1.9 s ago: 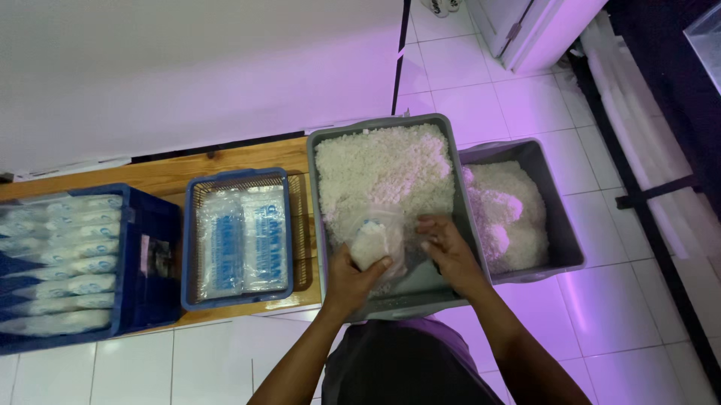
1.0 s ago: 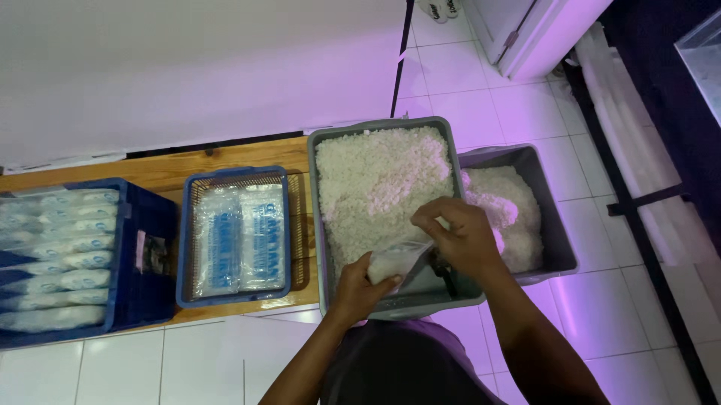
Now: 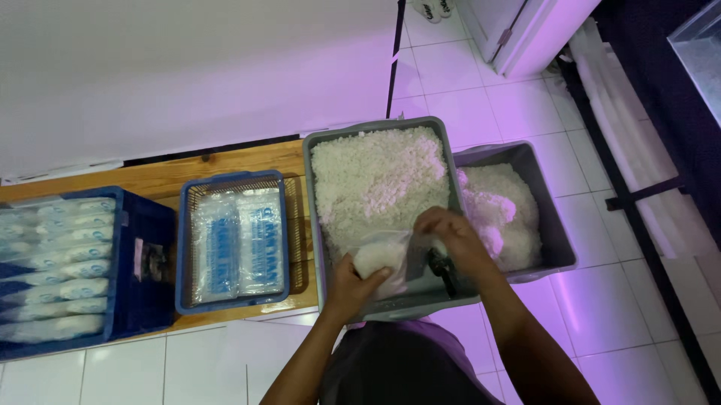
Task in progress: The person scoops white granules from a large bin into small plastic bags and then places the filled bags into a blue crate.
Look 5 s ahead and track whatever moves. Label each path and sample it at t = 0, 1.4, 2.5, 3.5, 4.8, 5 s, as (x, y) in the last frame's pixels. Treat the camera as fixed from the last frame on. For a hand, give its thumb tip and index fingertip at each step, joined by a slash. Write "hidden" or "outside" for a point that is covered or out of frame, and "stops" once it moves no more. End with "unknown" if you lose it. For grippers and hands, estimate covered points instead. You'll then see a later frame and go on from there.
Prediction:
clear plastic bag with blue print: (384, 259) (374, 246) (384, 243) (395, 268) (377, 274) (379, 275)
left hand: (383, 271)/(375, 250) (386, 267)/(371, 236) (402, 276)/(393, 251) (405, 283)/(402, 262) (387, 284)/(388, 259) (389, 282)/(390, 258)
right hand: (434, 216)/(419, 227) (382, 286)/(383, 280) (387, 288)/(384, 283) (390, 284)/(384, 253) (398, 261)/(396, 262) (402, 262)/(401, 265)

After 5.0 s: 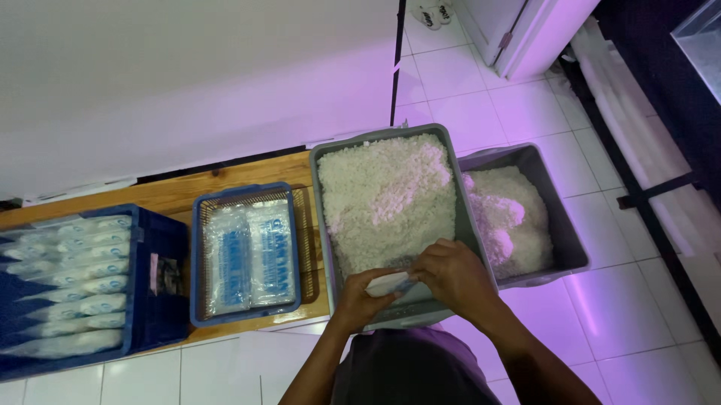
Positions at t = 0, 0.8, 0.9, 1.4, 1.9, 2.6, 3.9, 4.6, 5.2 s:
clear plastic bag with blue print: (391, 285) (387, 284) (386, 284) (378, 288) (376, 287) (394, 285) (253, 306) (244, 312) (139, 324)
left hand: (401, 292)/(401, 267) (402, 293)/(399, 272) (402, 293)/(399, 273) (403, 296)/(398, 286) (404, 292)/(398, 287) (417, 286)/(405, 288) (307, 309)/(304, 293) (290, 316)/(289, 295) (195, 333)/(202, 315)
right hand: (413, 271)/(413, 274) (397, 271)/(399, 277) (400, 269)/(401, 277) (384, 279)/(392, 283) (393, 276)/(389, 285) (404, 270)/(402, 284) (270, 287)/(263, 295) (263, 293)/(264, 296) (177, 299)/(178, 310)

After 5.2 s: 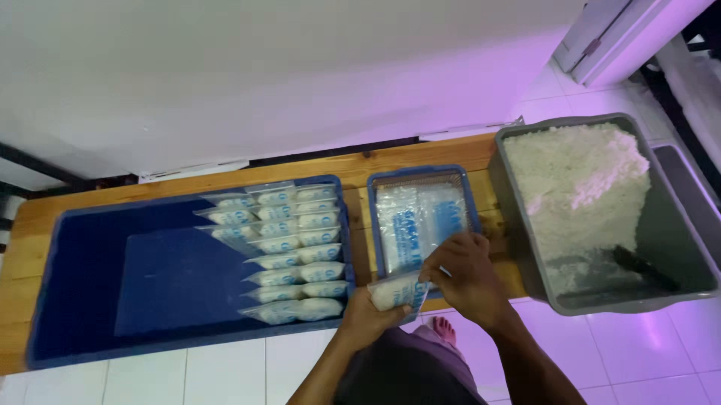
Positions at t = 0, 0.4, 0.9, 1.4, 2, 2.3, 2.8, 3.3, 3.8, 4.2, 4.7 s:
clear plastic bag with blue print: (399, 292) (355, 306) (311, 290) (257, 293) (189, 252) (218, 249) (244, 256) (249, 256) (238, 250) stops
left hand: (409, 310)/(407, 293) (375, 308)/(373, 286) (326, 286)/(324, 267) (282, 285)/(287, 275) (230, 260)/(231, 245) (251, 262)/(245, 245) (270, 266)/(252, 252) (257, 240)/(278, 248) (222, 246)/(236, 249) (216, 297)/(256, 249) (334, 330)/(352, 273)
right hand: (423, 271)/(425, 282) (374, 305)/(366, 281) (330, 334)/(326, 318) (277, 332)/(277, 317) (217, 259)/(236, 234) (243, 249)/(246, 231) (268, 245)/(268, 242) (260, 242)/(263, 242) (256, 242)/(261, 230) (241, 291)/(239, 276) (335, 306)/(335, 303)

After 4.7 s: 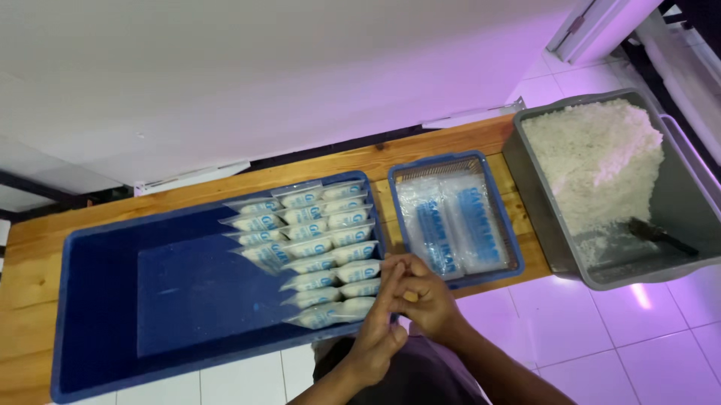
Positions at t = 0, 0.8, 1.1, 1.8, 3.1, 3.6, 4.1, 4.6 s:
clear plastic bag with blue print: (429, 232) (429, 232) (429, 232) (421, 227) (541, 251) (601, 247) (620, 238) (599, 245)
dark scoop: (659, 235) (659, 235) (659, 235) (659, 235) (659, 235) (659, 235) (636, 224) (628, 228)
left hand: (403, 327)/(401, 266) (447, 311)/(425, 262) (446, 301)/(428, 263) (470, 281)/(452, 261) (560, 274)/(526, 222) (585, 264)/(590, 223) (663, 235)/(613, 202) (638, 256)/(604, 207)
right hand: (384, 301)/(383, 299) (445, 265)/(443, 268) (451, 251)/(443, 259) (442, 253)/(440, 237) (592, 271)/(589, 256) (638, 263)/(636, 263) (667, 239)/(634, 216) (651, 232)/(650, 235)

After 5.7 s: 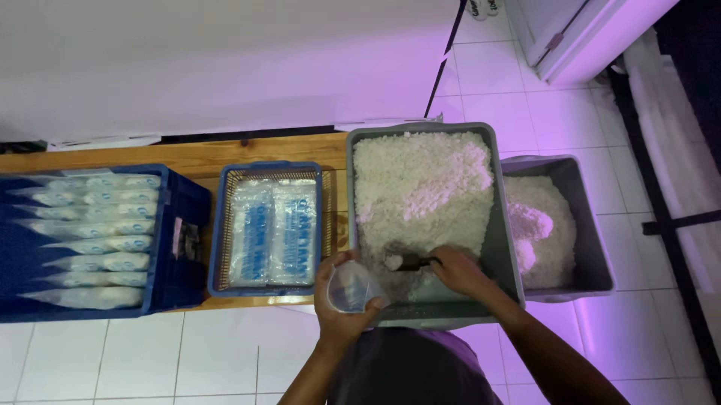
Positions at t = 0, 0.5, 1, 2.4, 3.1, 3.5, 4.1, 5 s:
clear plastic bag with blue print: (351, 288) (413, 269) (396, 269) (389, 275) (388, 266) (361, 264) (355, 268) (398, 269)
dark scoop: (407, 262) (459, 255) (453, 249) (446, 249) (434, 251) (446, 283) (392, 264) (415, 265)
left hand: (382, 299)/(342, 257) (432, 288)/(401, 242) (417, 284)/(387, 245) (411, 295)/(380, 250) (408, 283)/(380, 244) (390, 277)/(354, 240) (387, 280)/(349, 245) (422, 285)/(392, 245)
right hand: (430, 263)/(428, 258) (498, 259)/(495, 248) (494, 257)/(486, 238) (479, 251)/(473, 240) (480, 259)/(469, 247) (461, 283)/(467, 285) (407, 265)/(410, 270) (438, 273)/(441, 268)

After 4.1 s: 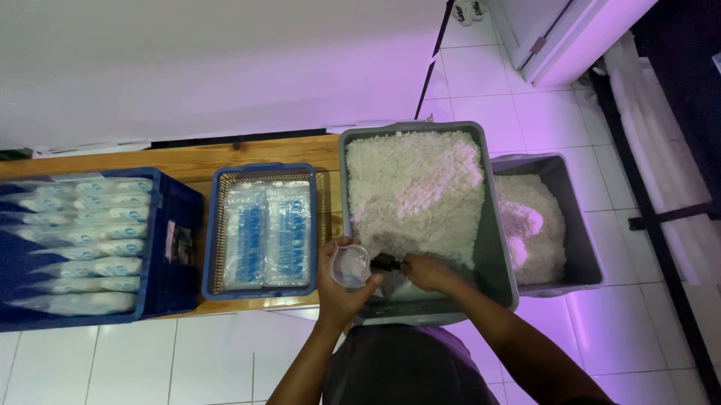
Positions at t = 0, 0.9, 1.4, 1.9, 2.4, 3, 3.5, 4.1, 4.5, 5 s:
clear plastic bag with blue print: (350, 266) (393, 266) (365, 268) (353, 270) (364, 279) (384, 270) (367, 272) (366, 276) (376, 279) (387, 272)
dark scoop: (386, 263) (409, 259) (438, 242) (388, 281) (403, 242) (403, 263) (426, 251) (389, 255) (415, 228) (413, 261)
left hand: (382, 277)/(343, 243) (417, 281)/(386, 242) (389, 278)/(356, 248) (384, 279)/(347, 248) (391, 290)/(357, 257) (409, 281)/(377, 250) (394, 282)/(358, 251) (392, 284)/(357, 254) (400, 291)/(368, 258) (410, 282)/(379, 252)
right hand: (402, 264)/(404, 268) (433, 267)/(435, 261) (467, 251)/(466, 242) (398, 285)/(400, 285) (425, 245)/(423, 241) (432, 263)/(433, 260) (453, 259)/(455, 247) (402, 259)/(405, 265) (440, 232)/(439, 228) (440, 263)/(441, 253)

